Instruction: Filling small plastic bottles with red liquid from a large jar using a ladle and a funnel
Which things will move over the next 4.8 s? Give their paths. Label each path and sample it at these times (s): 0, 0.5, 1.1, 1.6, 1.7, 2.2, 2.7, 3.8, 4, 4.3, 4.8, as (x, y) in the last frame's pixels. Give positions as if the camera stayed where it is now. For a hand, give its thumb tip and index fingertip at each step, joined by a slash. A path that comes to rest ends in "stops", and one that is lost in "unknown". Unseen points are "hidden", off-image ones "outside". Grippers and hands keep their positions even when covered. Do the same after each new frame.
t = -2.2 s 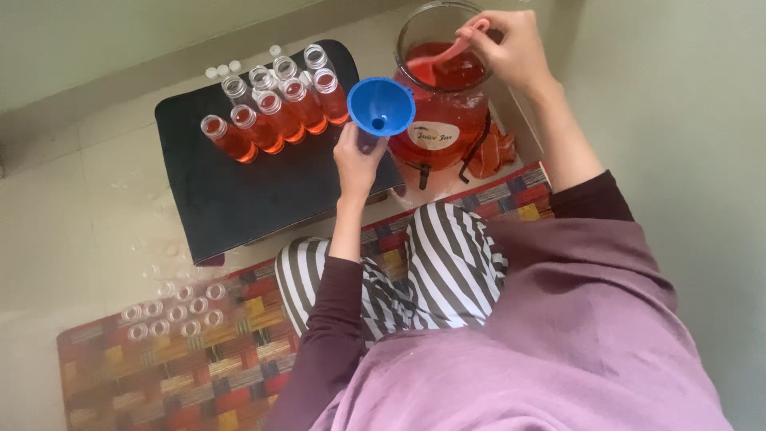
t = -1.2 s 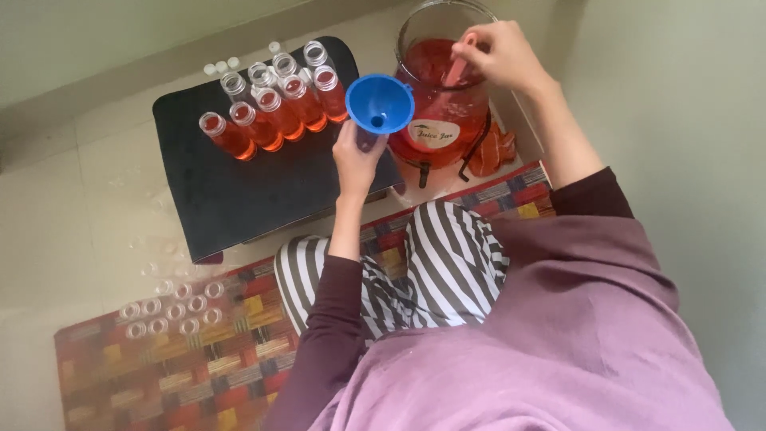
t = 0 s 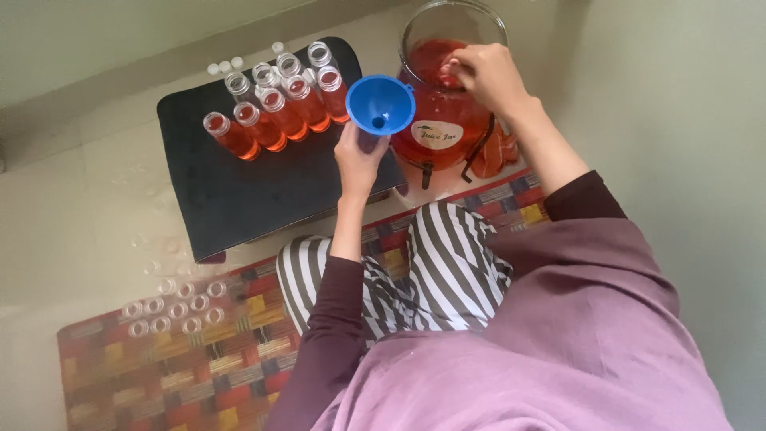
right hand: (447, 64)/(449, 69) (449, 55)/(464, 71) (454, 43)/(449, 56) (449, 62)/(443, 65) (455, 45)/(448, 53) (443, 65)/(453, 73) (458, 40)/(458, 57) (447, 67)/(451, 73) (456, 50)/(447, 54) (460, 34)/(460, 51) (453, 54)/(448, 57)

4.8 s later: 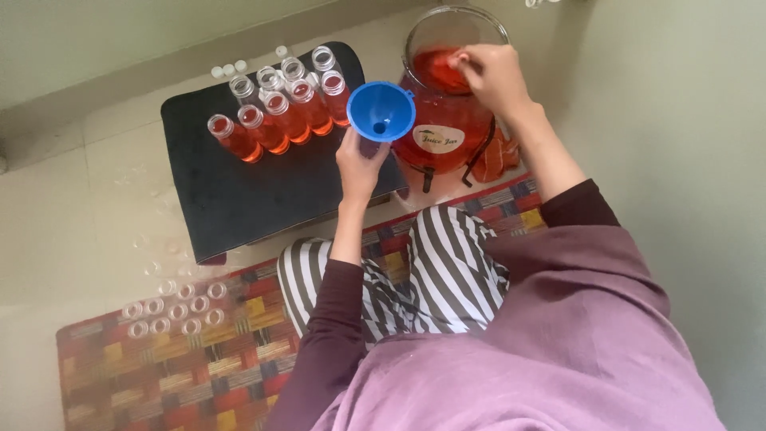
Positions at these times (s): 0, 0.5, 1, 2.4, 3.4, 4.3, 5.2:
pink plastic ladle: (452, 63) (458, 76) (444, 72) (448, 69) (451, 70) (460, 70) (464, 77)
right hand: (456, 59)/(450, 62) (446, 72)/(456, 81) (452, 53)/(443, 62) (452, 70)/(444, 69) (459, 42)/(454, 57) (461, 40)/(461, 56) (459, 49)/(467, 67)

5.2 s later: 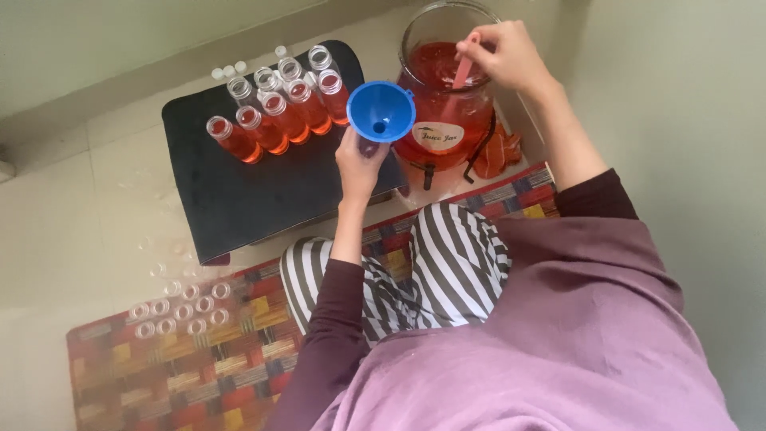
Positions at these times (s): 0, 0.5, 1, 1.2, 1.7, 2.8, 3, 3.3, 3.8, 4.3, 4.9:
pink plastic ladle: (462, 72) (443, 56) (463, 71) (446, 62) (466, 70) (448, 66) (444, 65) (466, 66) (446, 59) (454, 73) (467, 65)
right hand: (457, 43)/(464, 61) (446, 57)/(440, 60) (452, 63)/(455, 66) (446, 59)/(443, 62) (454, 49)/(465, 66) (450, 69)/(443, 69) (451, 52)/(445, 59) (456, 46)/(465, 60) (453, 49)/(446, 58) (451, 74)/(451, 76) (457, 44)/(469, 61)

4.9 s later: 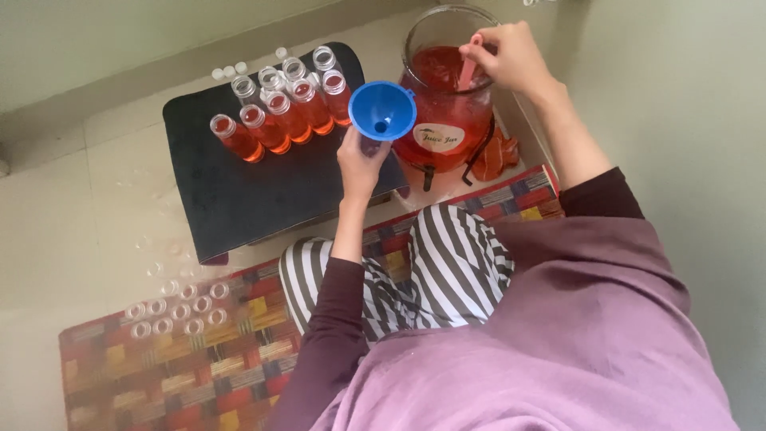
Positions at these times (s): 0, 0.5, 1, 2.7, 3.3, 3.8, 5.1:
pink plastic ladle: (467, 71) (445, 65) (451, 79) (511, 12) (471, 53) hidden (497, 43)
right hand: (457, 50)/(469, 66) (456, 51)/(448, 58) (452, 75)/(447, 77) (555, 15)/(542, 31) (508, 13)/(500, 21) unknown

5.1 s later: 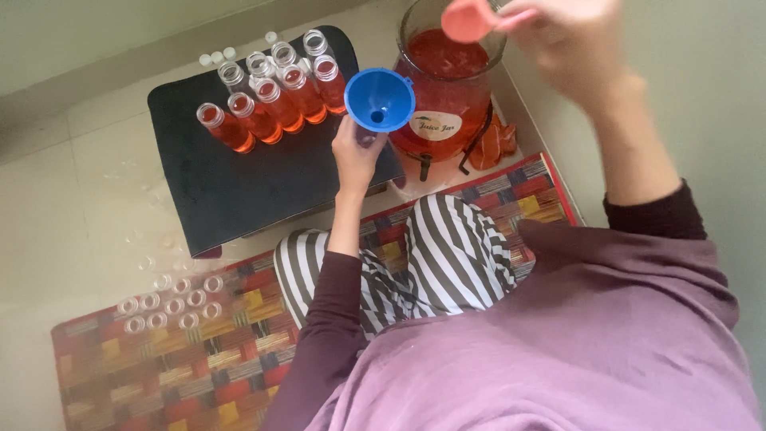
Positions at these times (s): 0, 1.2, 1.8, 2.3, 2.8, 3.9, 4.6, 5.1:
pink plastic ladle: (497, 22) (492, 12) (476, 46) (455, 0) (460, 59) (494, 25) (500, 28) (503, 6)
right hand: (511, 17)/(504, 16) (526, 8)/(517, 24) outside/(511, 13) outside/(600, 0) (467, 47)/(467, 56) (519, 27)/(515, 36) outside (519, 20)/(515, 30)

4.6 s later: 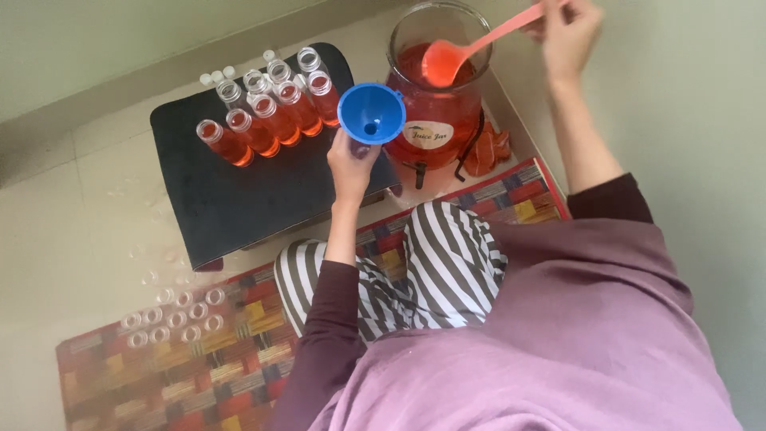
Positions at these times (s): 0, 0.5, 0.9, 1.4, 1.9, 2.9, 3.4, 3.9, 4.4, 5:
pink plastic ladle: (488, 38) (487, 18) (449, 73) (494, 33) (481, 33) (480, 11) (454, 68) (488, 24) (474, 39) (476, 39)
right hand: outside/(532, 8) (503, 31)/(500, 40) (452, 59)/(453, 69) outside/(562, 5) (525, 27)/(516, 33) outside/(552, 3) (452, 49)/(456, 59) outside (499, 30)/(494, 37) outside/(521, 9)

